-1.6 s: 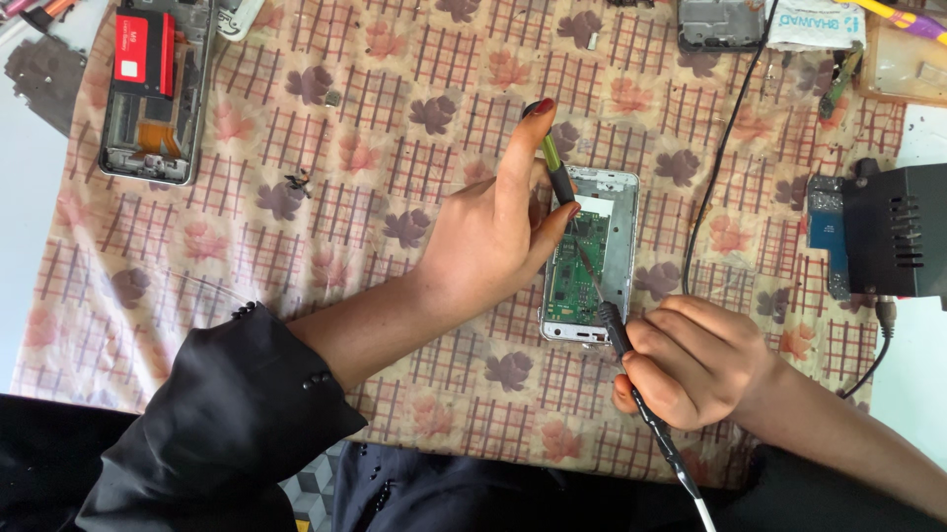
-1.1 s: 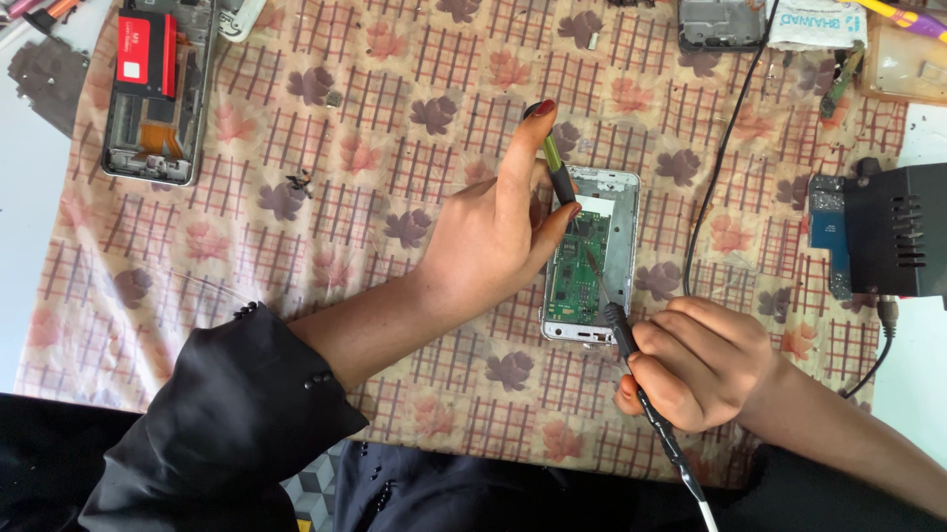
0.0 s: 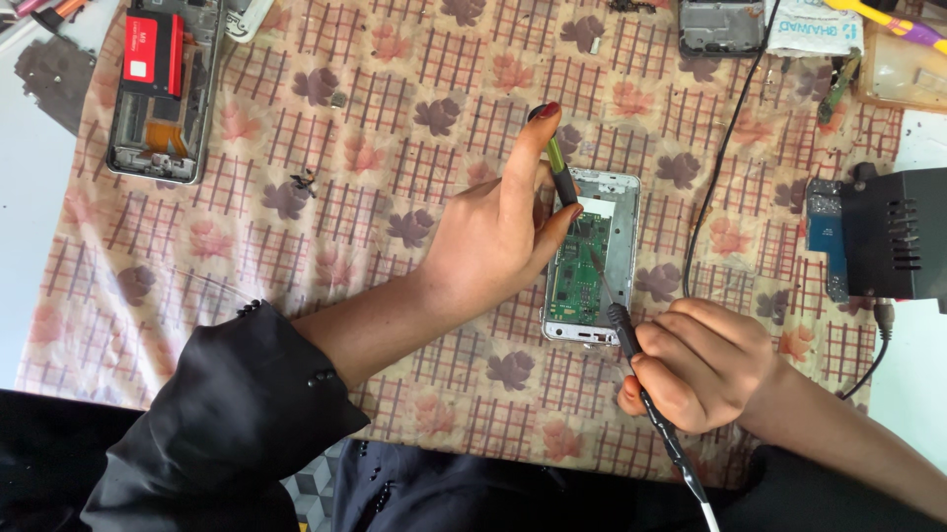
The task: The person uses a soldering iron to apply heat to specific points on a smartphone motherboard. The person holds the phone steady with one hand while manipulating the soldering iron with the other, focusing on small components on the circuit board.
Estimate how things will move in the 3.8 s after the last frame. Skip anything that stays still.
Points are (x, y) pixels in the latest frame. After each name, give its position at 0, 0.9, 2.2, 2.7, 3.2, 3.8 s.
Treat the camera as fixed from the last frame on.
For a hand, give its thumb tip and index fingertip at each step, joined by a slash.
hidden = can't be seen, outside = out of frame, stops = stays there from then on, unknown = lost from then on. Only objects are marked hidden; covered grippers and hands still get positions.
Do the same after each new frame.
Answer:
black soldering iron with white cord: (647, 396) (653, 385) (639, 386) (670, 367) (659, 369) (646, 380)
right hand: (629, 364)/(653, 352) (634, 347)/(654, 342) (617, 351)/(642, 338) (635, 334)/(659, 321) (623, 338)/(651, 325) (618, 346)/(641, 336)

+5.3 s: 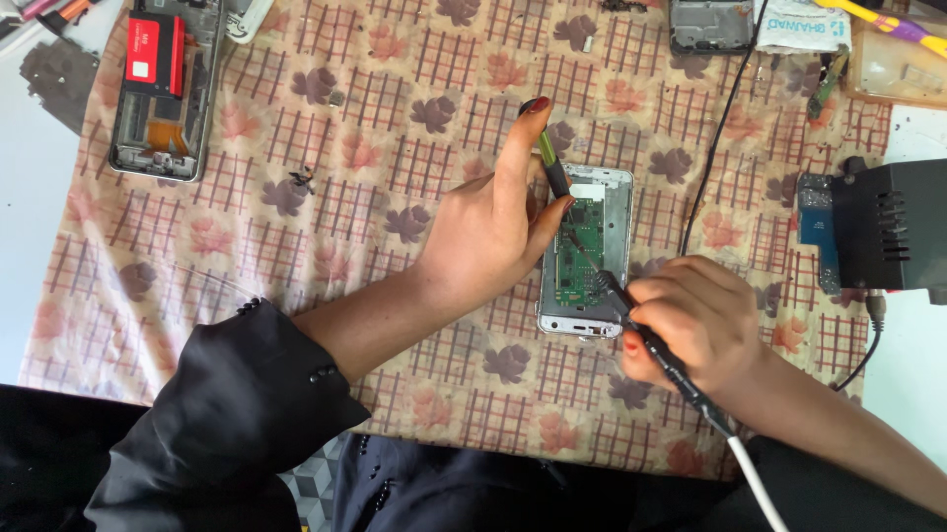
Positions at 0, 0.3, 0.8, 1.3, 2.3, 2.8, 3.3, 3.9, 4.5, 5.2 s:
black soldering iron with white cord: (660, 352) (679, 333) (741, 317) (732, 319) (719, 333) (685, 364) (730, 336) (713, 340) (702, 347) (714, 348)
green and black screwdriver: (552, 164) (552, 165) (553, 165) (555, 165) (558, 188) (556, 181) (565, 198) (564, 186) stops
left hand: (560, 202)/(524, 103) (560, 203)/(527, 102) (561, 201)/(528, 104) (561, 202)/(527, 103) (563, 219)/(547, 126) (563, 214)/(542, 119) (563, 221)/(565, 144) (566, 223)/(556, 122) stops
right hand: (619, 329)/(645, 306) (629, 318)/(644, 280) (683, 289)/(677, 272) (671, 291)/(666, 277) (661, 305)/(663, 287) (632, 337)/(641, 312) (673, 306)/(671, 288) (656, 313)/(656, 289) (647, 319)/(652, 294) (657, 318)/(660, 298)

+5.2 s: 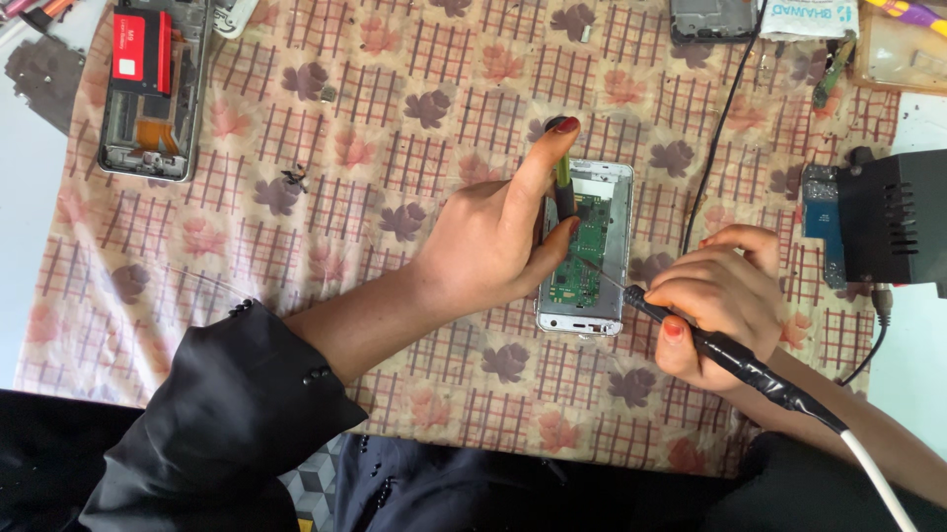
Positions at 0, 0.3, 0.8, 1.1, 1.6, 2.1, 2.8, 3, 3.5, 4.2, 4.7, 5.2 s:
left hand: (567, 221)/(553, 119) (567, 223)/(555, 120) (566, 216)/(549, 112) (568, 215)/(552, 115) (570, 220)/(552, 118) (571, 219)/(553, 118) (564, 212)/(544, 103) (565, 215)/(543, 106) (564, 212)/(540, 104) (565, 223)/(556, 121) (566, 222)/(553, 115) (565, 221)/(552, 114)

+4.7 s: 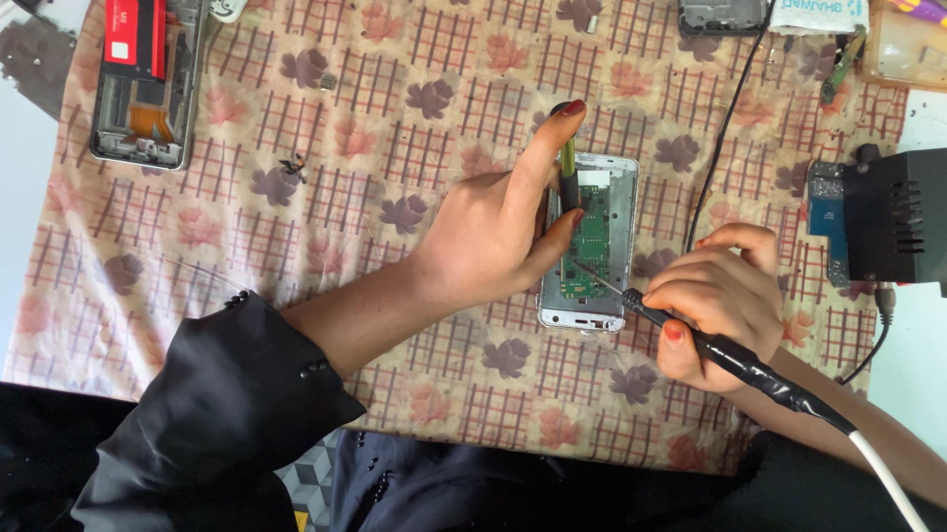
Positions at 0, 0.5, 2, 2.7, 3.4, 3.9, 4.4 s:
black soldering iron with white cord: (719, 350) (724, 350) (740, 335) (746, 336) (746, 340) (733, 342) (732, 350)
right hand: (662, 318)/(660, 298) (668, 316)/(662, 297) (680, 307)/(672, 285) (687, 305)/(675, 287) (686, 308)/(676, 289) (670, 314)/(669, 292) (673, 320)/(668, 300)

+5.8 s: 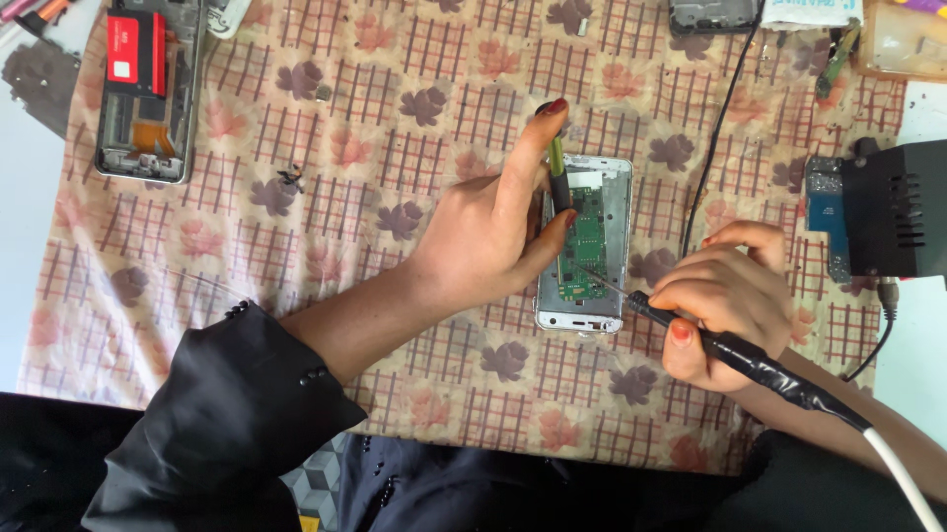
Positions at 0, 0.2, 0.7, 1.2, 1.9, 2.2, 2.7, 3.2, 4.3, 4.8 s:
black soldering iron with white cord: (729, 349) (725, 353) (717, 360) (713, 363) (711, 357) (706, 359) (701, 361) (703, 355) (707, 345) (704, 354)
left hand: (561, 215)/(542, 103) (560, 219)/(542, 107) (560, 224)/(541, 112) (560, 226)/(545, 115) (559, 224)/(544, 114) (558, 222)/(542, 114) (560, 222)/(543, 113) (558, 220)/(540, 114) (556, 223)/(544, 123) (557, 228)/(545, 122)
right hand: (671, 319)/(665, 299) (665, 322)/(663, 305) (655, 330)/(655, 306) (655, 333)/(654, 306) (655, 327)/(654, 305) (655, 330)/(651, 306) (649, 329)/(648, 306) (650, 327)/(654, 305) (655, 317)/(659, 302) (649, 322)/(656, 308)

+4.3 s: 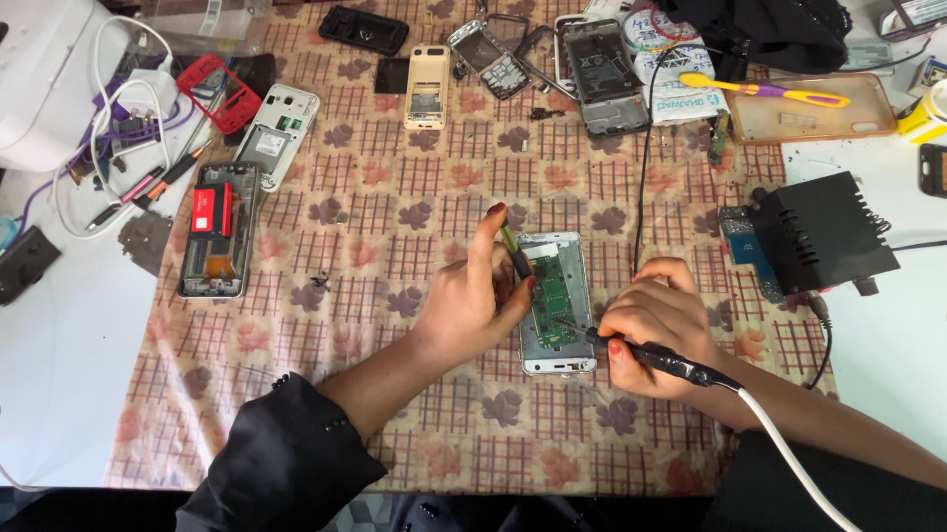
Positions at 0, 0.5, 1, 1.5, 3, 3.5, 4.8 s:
black soldering iron with white cord: (654, 356) (655, 365) (656, 343) (632, 353) (652, 316) (663, 322) (642, 348)
right hand: (604, 337)/(611, 329) (603, 344)/(610, 334) (607, 331)/(613, 327) (587, 347)/(595, 337) (614, 313)/(619, 292) (626, 315)/(626, 299) (604, 337)/(606, 316)

